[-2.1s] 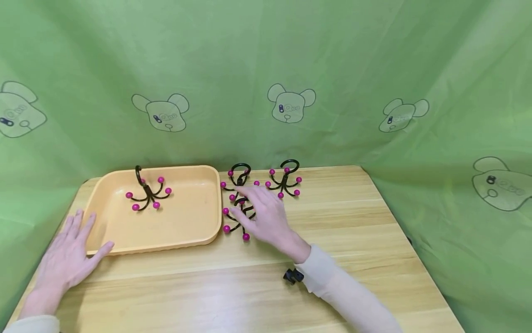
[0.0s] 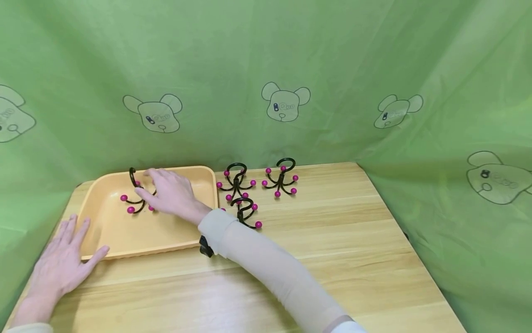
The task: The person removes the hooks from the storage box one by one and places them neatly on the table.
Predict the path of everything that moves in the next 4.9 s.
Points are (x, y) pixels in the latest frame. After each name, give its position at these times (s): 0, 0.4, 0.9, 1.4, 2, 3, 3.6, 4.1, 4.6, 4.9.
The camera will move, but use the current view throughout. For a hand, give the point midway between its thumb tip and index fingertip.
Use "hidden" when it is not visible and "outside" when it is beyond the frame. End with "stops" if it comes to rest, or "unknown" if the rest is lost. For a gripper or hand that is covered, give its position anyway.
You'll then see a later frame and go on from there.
black hook hanger with pink ball tips: (143, 194) (143, 194) (143, 194) (143, 193) (143, 194) (145, 197) (151, 202) (154, 203) (162, 205) (169, 214)
right hand: (155, 180) (152, 182) (149, 185) (149, 183) (150, 188) (154, 187) (156, 190) (159, 189) (169, 191) (175, 202)

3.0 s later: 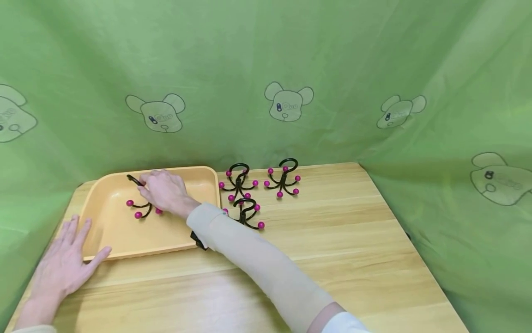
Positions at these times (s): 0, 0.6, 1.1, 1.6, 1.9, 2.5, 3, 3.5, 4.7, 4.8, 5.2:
black hook hanger with pink ball tips: (147, 197) (153, 202) (156, 203) (166, 205) (172, 214) (198, 227) (229, 238) (258, 243) (288, 220) (289, 220) (288, 215)
right hand: (157, 187) (158, 191) (162, 189) (172, 192) (179, 202) (212, 215) (244, 227) (277, 233) (310, 208) (310, 207) (308, 203)

